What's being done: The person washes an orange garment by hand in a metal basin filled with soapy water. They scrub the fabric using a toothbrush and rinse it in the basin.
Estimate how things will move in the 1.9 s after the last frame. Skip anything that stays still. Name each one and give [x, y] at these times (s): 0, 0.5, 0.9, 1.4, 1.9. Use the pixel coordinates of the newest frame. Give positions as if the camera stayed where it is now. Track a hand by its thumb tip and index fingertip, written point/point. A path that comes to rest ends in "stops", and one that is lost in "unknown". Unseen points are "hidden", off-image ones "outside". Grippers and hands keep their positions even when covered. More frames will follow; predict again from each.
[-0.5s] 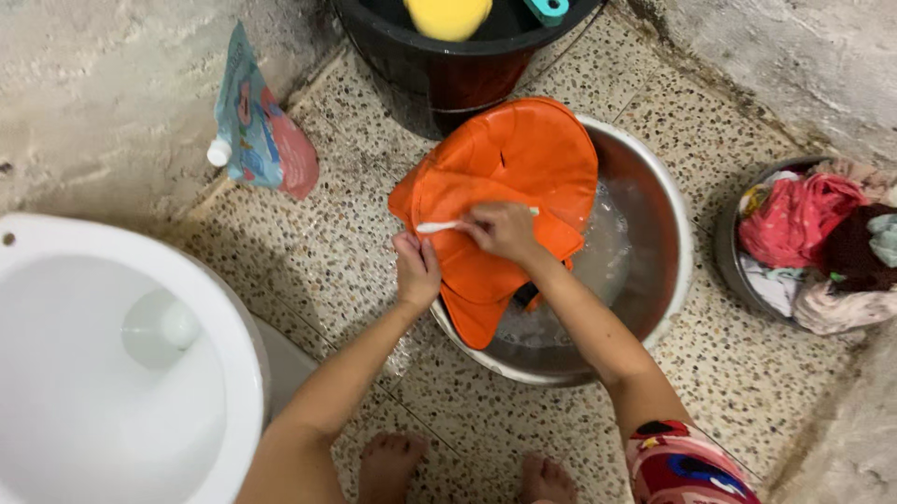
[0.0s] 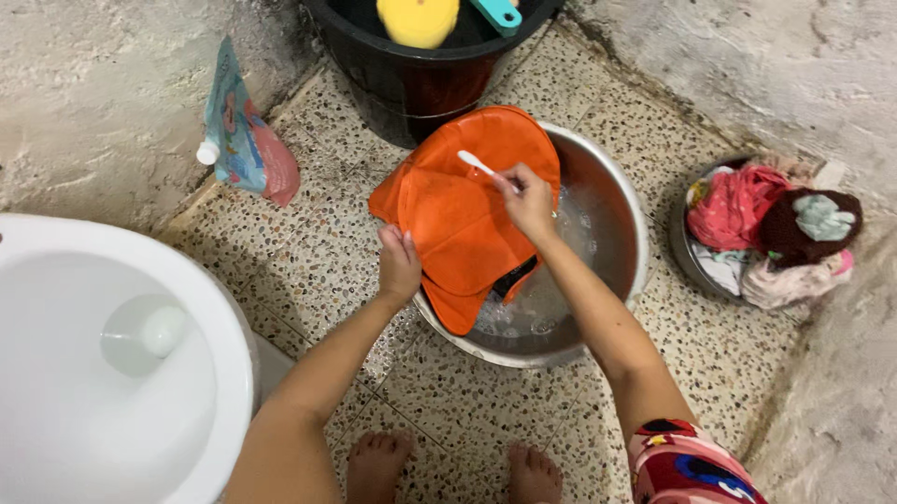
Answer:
white and green toothbrush: [502, 181] [553, 214] [578, 242] [578, 242] hidden
left hand: [409, 233]/[399, 232] [413, 236]/[403, 218] [447, 178]/[438, 136] outside unknown
right hand: [495, 178]/[501, 178] [546, 223]/[553, 199] [524, 202]/[523, 162] [849, 48]/outside unknown

